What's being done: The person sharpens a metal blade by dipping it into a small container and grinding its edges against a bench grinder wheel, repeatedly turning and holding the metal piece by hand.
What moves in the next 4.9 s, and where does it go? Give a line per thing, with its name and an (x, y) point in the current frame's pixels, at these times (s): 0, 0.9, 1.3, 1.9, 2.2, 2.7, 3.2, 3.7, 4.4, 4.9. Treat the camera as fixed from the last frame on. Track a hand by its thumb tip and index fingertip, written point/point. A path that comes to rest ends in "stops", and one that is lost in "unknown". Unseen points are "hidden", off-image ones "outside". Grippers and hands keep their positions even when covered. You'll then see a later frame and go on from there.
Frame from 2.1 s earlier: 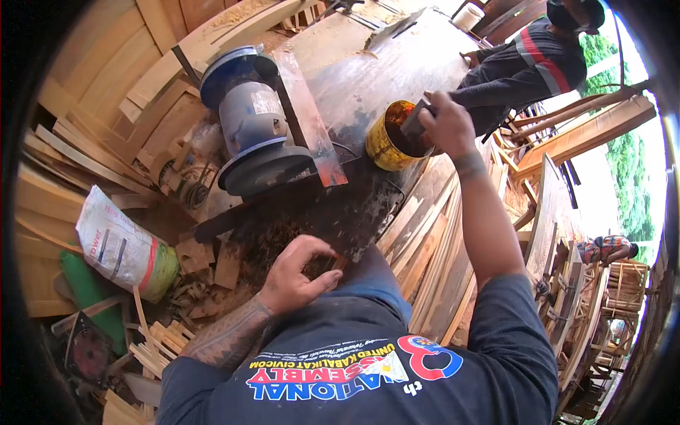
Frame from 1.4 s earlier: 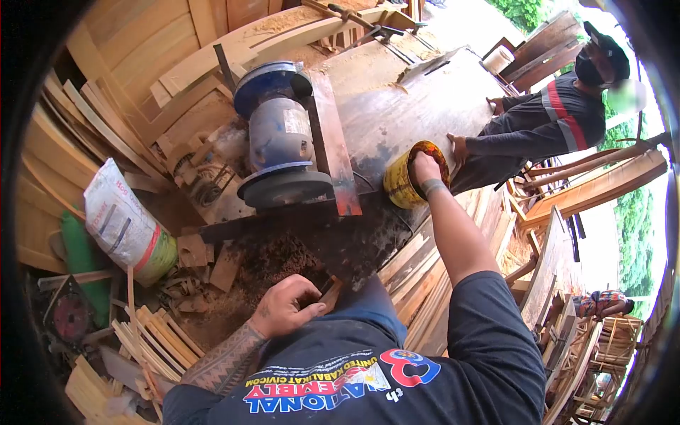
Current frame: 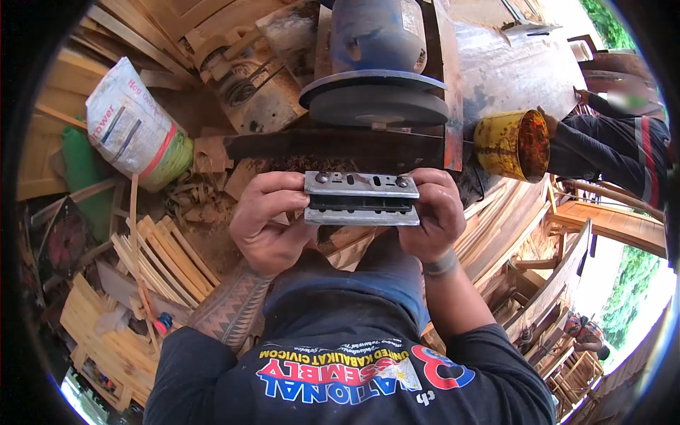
metal planer blade holder with blades: (361, 199) (381, 128) (407, 129) (404, 128) (391, 127) (371, 126) (365, 126) (394, 127) (409, 128) (380, 126)
left hand: (320, 212)/(304, 198) (351, 138)/(335, 126) (376, 139)/(361, 132) (374, 137)/(359, 132) (358, 136)/(341, 133) (337, 135)/(323, 132) (328, 134)/(314, 130) (361, 136)/(346, 131) (380, 137)/(368, 131) (347, 133)/(333, 127)

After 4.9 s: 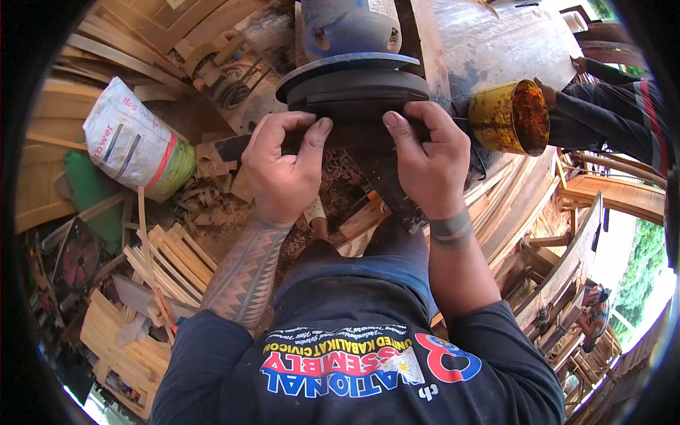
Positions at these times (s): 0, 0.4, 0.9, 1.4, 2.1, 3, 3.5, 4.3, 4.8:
metal planer blade holder with blades: (356, 110) (342, 112) (329, 113) (311, 114) (315, 114) (398, 109) (373, 109) (336, 112) (316, 116)
left hand: (323, 122)/(308, 119) (310, 125)/(296, 125) (295, 125)/(283, 126) (278, 129)/(267, 130) (282, 127)/(270, 128) (370, 120)/(358, 115) (340, 121)/(329, 119) (302, 123)/(289, 123) (281, 126)/(268, 124)
right hand: (391, 116)/(406, 112) (377, 116)/(393, 112) (363, 117)/(379, 114) (345, 119)/(363, 114) (349, 118)/(367, 113) (427, 116)/(435, 113) (406, 114)/(419, 111) (370, 116)/(387, 111) (350, 117)/(369, 114)

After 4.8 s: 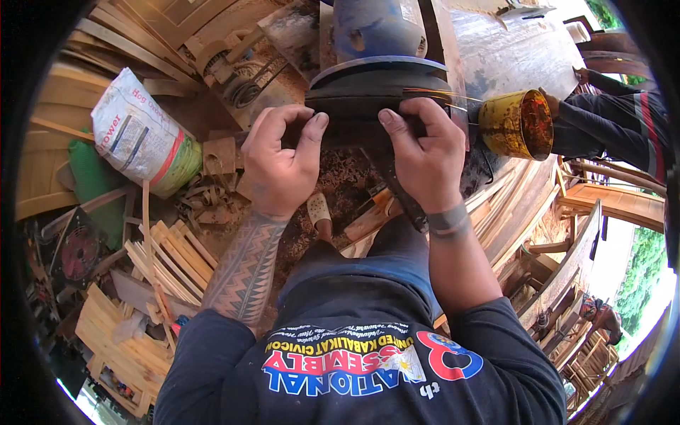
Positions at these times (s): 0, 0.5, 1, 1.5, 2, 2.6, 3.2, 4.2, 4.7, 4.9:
metal planer blade holder with blades: (354, 109) (364, 178) (419, 260) (436, 299) (424, 319) (421, 324) (421, 332) (422, 329) (417, 323) (414, 322)
left hand: (319, 116)/(306, 114) (328, 208)/(306, 205) (371, 313)/(390, 320) (406, 345)/(427, 364) (401, 355)/(428, 349) (402, 362)/(427, 355) (402, 368)/(428, 361) (412, 367)/(428, 361) (414, 358)/(454, 289) (413, 358)/(452, 284)
right hand: (385, 113)/(401, 112) (397, 183)/(410, 160) (456, 242)/(447, 193) (458, 268)/(445, 221) (452, 283)/(438, 241) (440, 279)/(429, 246) (453, 293)/(433, 251) (453, 294)/(430, 248) (450, 282)/(431, 237) (449, 284)/(432, 240)

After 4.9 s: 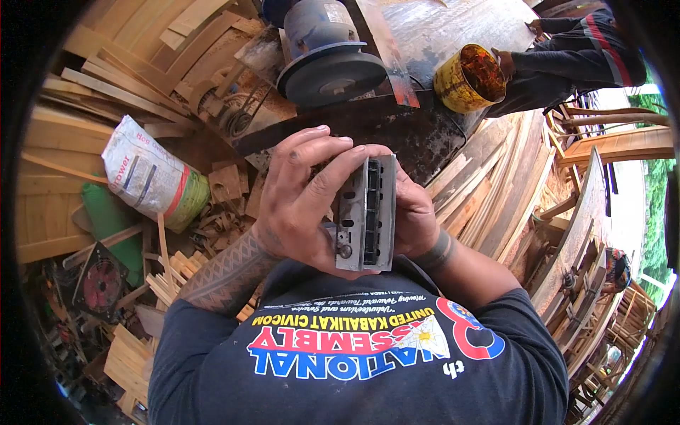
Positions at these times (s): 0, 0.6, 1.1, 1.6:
metal planer blade holder with blades: (365, 212) (355, 223) (356, 227) (363, 227)
left hand: (381, 257)/(366, 151) (369, 268)/(385, 227) (369, 265)/(381, 225) (374, 273)/(391, 260)
right hand: (389, 177)/(364, 146) (371, 188)/(349, 162) (368, 190)/(350, 166) (375, 188)/(355, 162)

